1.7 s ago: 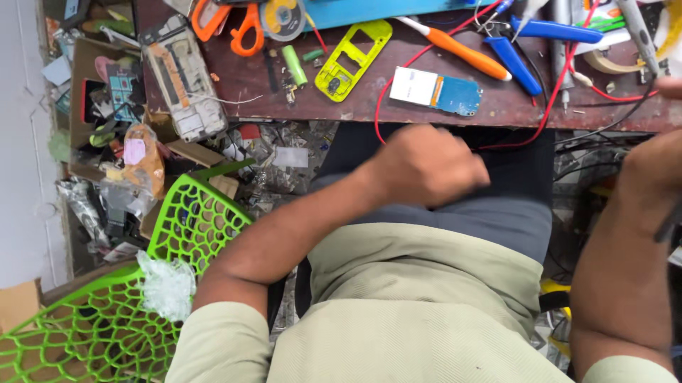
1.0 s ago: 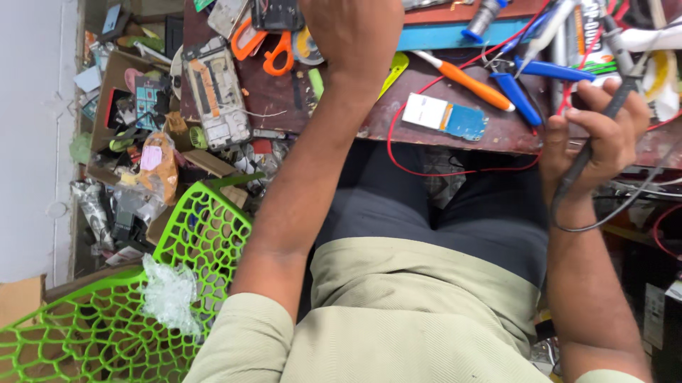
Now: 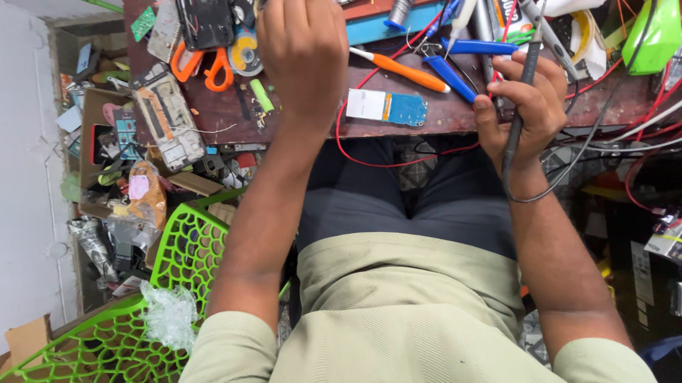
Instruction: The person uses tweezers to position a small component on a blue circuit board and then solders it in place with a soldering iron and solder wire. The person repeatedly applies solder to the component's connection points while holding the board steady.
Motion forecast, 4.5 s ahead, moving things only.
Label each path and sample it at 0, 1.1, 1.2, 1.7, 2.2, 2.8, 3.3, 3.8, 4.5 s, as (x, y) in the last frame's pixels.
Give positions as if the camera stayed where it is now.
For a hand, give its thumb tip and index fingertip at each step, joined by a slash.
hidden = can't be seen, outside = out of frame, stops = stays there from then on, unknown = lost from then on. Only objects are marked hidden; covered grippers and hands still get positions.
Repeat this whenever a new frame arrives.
black-handled soldering iron: (523, 98) (428, 165) (427, 164) (486, 113) (500, 109) (480, 99) (477, 97) (484, 97) (507, 110)
curved metal tweezers: hidden (385, 148) (384, 149) (416, 165) (461, 152) (457, 134) (456, 133) (470, 131) (485, 130)
left hand: outside/(317, 1) (388, 166)/(381, 154) (383, 161)/(378, 151) (374, 149)/(376, 137) (390, 148)/(367, 114) (385, 124)/(373, 73) (388, 123)/(370, 70) (387, 124)/(369, 69) (390, 126)/(374, 73)
right hand: (473, 92)/(494, 84) (388, 175)/(418, 187) (380, 173)/(418, 181) (406, 151)/(465, 138) (438, 148)/(489, 139) (429, 127)/(470, 116) (430, 126)/(469, 116) (443, 124)/(479, 115) (457, 122)/(494, 115)

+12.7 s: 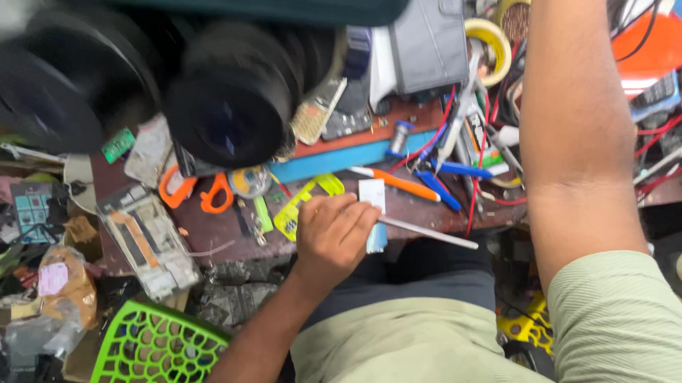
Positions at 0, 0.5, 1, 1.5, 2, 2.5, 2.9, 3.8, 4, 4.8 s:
curved metal tweezers: (421, 230) (411, 210) (445, 222) (477, 271) (448, 268) (452, 258) (451, 257) (442, 265) stops
blue circuit board with white display: (374, 213) (373, 210) (381, 230) (384, 242) (381, 225) stops
left hand: (369, 219)/(375, 209) (361, 210)/(366, 195) (383, 231)/(393, 215) (399, 258)/(374, 240) (392, 245)/(378, 226) (397, 246)/(385, 230) stops

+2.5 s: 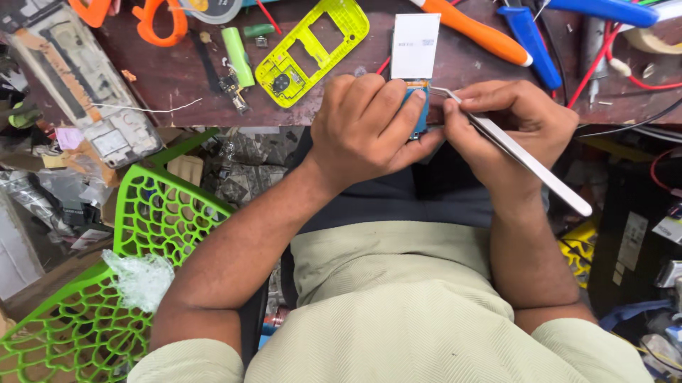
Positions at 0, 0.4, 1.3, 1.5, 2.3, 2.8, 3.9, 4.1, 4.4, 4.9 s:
curved metal tweezers: (514, 149) (513, 148) (494, 159) (505, 151) (499, 154) (506, 148) (552, 138) (588, 151) outside (681, 352)
blue circuit board with white display: (415, 81) (414, 83) (412, 85) (412, 85) (413, 84) (412, 85) (391, 86) (396, 81) (531, 77) (597, 164)
left hand: (432, 122)/(417, 93) (431, 125)/(420, 98) (425, 123)/(420, 98) (427, 123)/(420, 98) (430, 124)/(421, 95) (433, 124)/(419, 97) (402, 106)/(375, 41) (404, 105)/(388, 48) (552, 115)/(541, 35) (466, 92)/outside
right hand: (450, 102)/(473, 107) (451, 104)/(479, 116) (443, 112)/(472, 126) (450, 104)/(474, 118) (445, 110)/(470, 122) (456, 105)/(477, 109) (518, 97)/(510, 85) (559, 103)/(552, 89) outside (652, 289)/(673, 257)

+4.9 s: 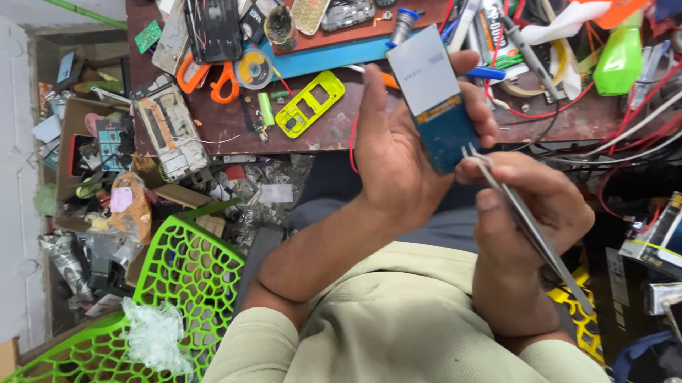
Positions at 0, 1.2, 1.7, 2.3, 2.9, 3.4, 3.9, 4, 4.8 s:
curved metal tweezers: (527, 223) (485, 209) (463, 208) (474, 209) (447, 217) (437, 225) (425, 233) (424, 234) (428, 221)
blue circuit board with white display: (437, 106) (392, 111) (382, 112) (375, 117) (365, 122) (366, 120) (363, 123) (361, 124) (357, 125)
left hand: (363, 74)/(466, 69) (317, 77)/(406, 105) (300, 81)/(394, 107) (285, 102)/(402, 114) (274, 126)/(389, 119) (276, 121)/(380, 110) (271, 138)/(365, 116) (272, 143)/(361, 114) (271, 157)/(360, 113)
right hand: (494, 180)/(505, 163) (425, 163)/(441, 159) (405, 163)/(423, 157) (406, 172)/(423, 160) (389, 172)/(404, 169) (378, 183)/(401, 170) (375, 187)/(390, 182) (375, 190)/(390, 186) (373, 190)/(395, 175)

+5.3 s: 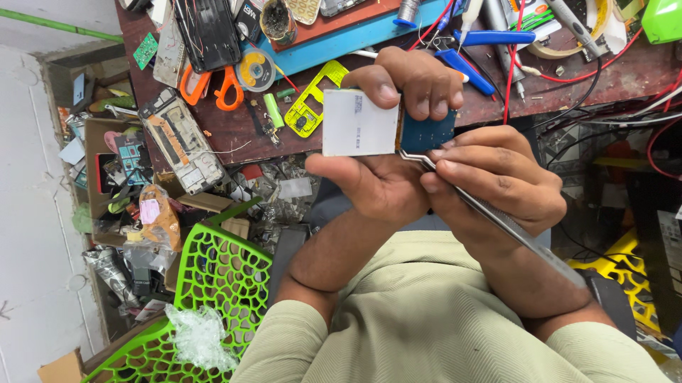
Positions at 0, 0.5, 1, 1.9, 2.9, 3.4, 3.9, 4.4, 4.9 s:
curved metal tweezers: (492, 215) (480, 221) (480, 216) (475, 214) (488, 213) (489, 213) (481, 226) (664, 220) (469, 141)
blue circuit board with white display: (392, 124) (392, 126) (390, 117) (384, 130) (401, 120) (402, 119) (402, 130) (369, 69) (395, 111)
left hand: (302, 173)/(393, 110) (300, 173)/(391, 115) (305, 167)/(391, 114) (314, 203)/(378, 118) (336, 185)/(394, 110) (333, 185)/(396, 111) (310, 191)/(397, 114) (341, 61)/(374, 26) (392, 102)/(373, 82)
right hand: (418, 180)/(441, 163) (414, 190)/(436, 176) (409, 180)/(431, 163) (406, 184)/(427, 168) (423, 176)/(442, 158) (422, 175)/(443, 157) (423, 179)/(441, 171) (676, 187)/(627, 144) (418, 145)/(454, 119)

